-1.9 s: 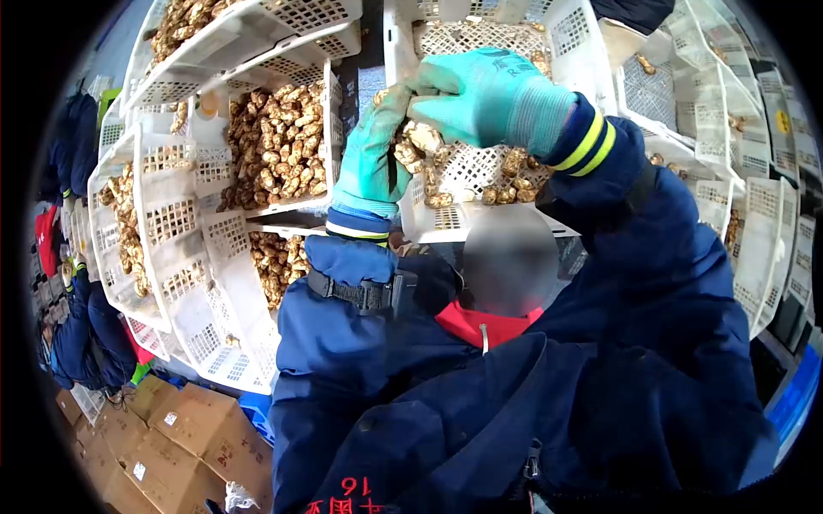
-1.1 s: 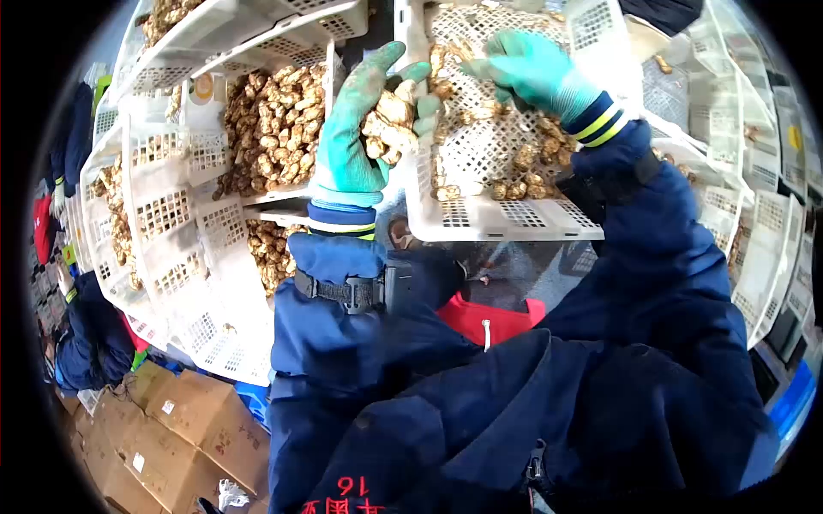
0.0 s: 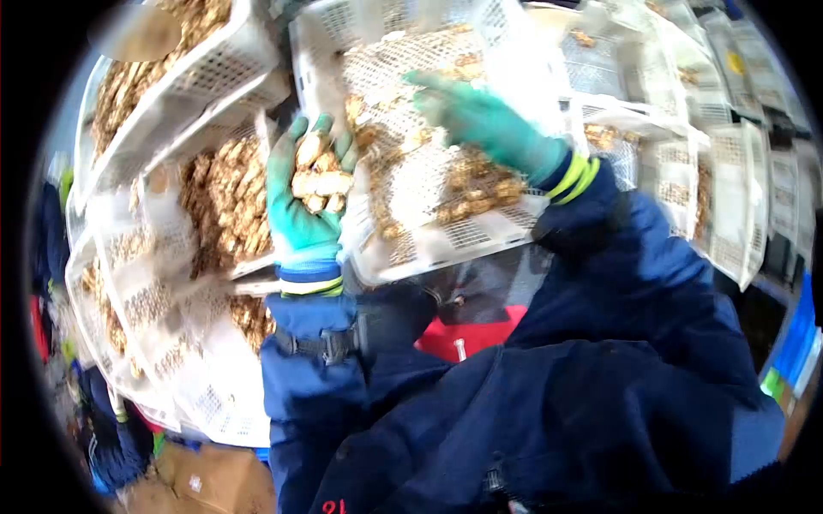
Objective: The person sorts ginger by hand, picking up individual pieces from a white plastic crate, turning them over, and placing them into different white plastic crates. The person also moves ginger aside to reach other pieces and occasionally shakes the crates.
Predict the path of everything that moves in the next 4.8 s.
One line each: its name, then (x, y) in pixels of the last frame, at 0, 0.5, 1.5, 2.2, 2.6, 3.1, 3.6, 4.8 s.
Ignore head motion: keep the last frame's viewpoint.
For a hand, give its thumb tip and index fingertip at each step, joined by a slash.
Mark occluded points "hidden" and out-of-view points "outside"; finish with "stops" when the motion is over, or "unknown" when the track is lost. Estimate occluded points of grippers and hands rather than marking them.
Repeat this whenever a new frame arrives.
handful of ginger pieces: (320, 175) (547, 171) hidden hidden hidden hidden hidden hidden
small ginger piece: hidden hidden hidden hidden hidden (471, 144) (420, 143) hidden
left hand: (277, 149)/(304, 121) (569, 178)/(554, 133) (344, 118)/(357, 89) (465, 143)/(464, 121) (483, 154)/(487, 130) (469, 163)/(468, 146) (431, 120)/(440, 116) (461, 154)/(466, 144)
right hand: (433, 127)/(409, 94) (541, 150)/(518, 154) (745, 185)/(728, 152) (665, 125)/(661, 98) (691, 132)/(671, 114) (682, 140)/(660, 111) (663, 143)/(642, 117) (664, 148)/(644, 129)

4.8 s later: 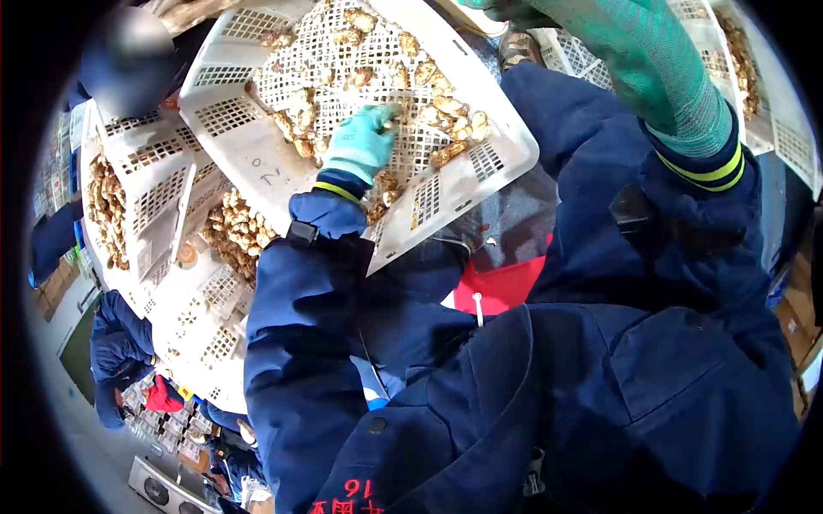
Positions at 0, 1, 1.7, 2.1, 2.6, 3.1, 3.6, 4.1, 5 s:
few ginger pieces: hidden (350, 55) (356, 64) (362, 75) (380, 70) (347, 92) (265, 171) hidden hidden
left hand: (384, 122)/(386, 107) (367, 65)/(341, 53) (323, 61)/(354, 30) (334, 64)/(365, 38) (394, 76)/(375, 63) (358, 98)/(361, 78) (242, 168)/(258, 136) (383, 167)/(355, 161) (432, 165)/(452, 148)
right hand: (576, 3)/outside outside outside outside outside (487, 0)/outside (441, 49)/(391, 16) (475, 32)/outside (508, 37)/outside

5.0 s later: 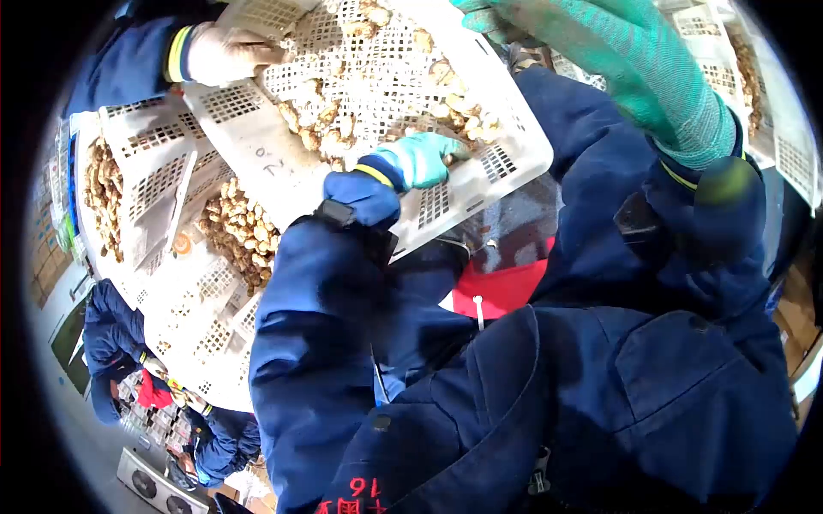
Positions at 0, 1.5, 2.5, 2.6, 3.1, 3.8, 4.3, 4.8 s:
handful of ginger pieces: (453, 157) (486, 119) (307, 233) (303, 232) (325, 234) (306, 192) (293, 187) (658, 289)
pale ginger piece: hidden hidden hidden hidden hidden hidden (288, 247) (360, 283)
left hand: (441, 164)/(462, 148) (483, 137)/(490, 129) (264, 222)/(312, 178) (268, 221)/(306, 182) (266, 237)/(309, 170) (258, 211)/(259, 160) (246, 235)/(249, 172) (291, 277)/(320, 173)
right hand: (550, 41)/outside (565, 23)/outside (431, 83)/(379, 77) (387, 120)/(344, 106) (298, 178)/(291, 149) (307, 193)/(301, 153) (288, 174)/(285, 156) (650, 312)/(653, 248)

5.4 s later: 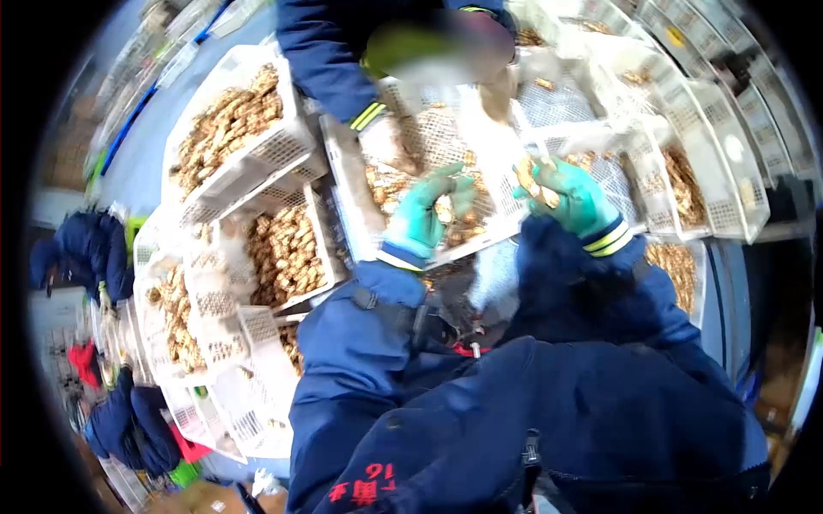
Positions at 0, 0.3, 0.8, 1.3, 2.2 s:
handful of ginger pieces: (535, 182) (392, 139) (411, 160) (436, 182) hidden
pale ginger piece: (445, 208) (411, 212) (370, 191) hidden hidden
left hand: (443, 180)/(457, 167) (399, 183)/(413, 175) (318, 176)/(365, 150) (411, 166)/(431, 155) (269, 185)/(291, 167)
right hand: (539, 187)/(524, 177) (395, 123)/(386, 132) (419, 168)/(396, 154) (425, 196)/(424, 172) (515, 152)/(507, 145)

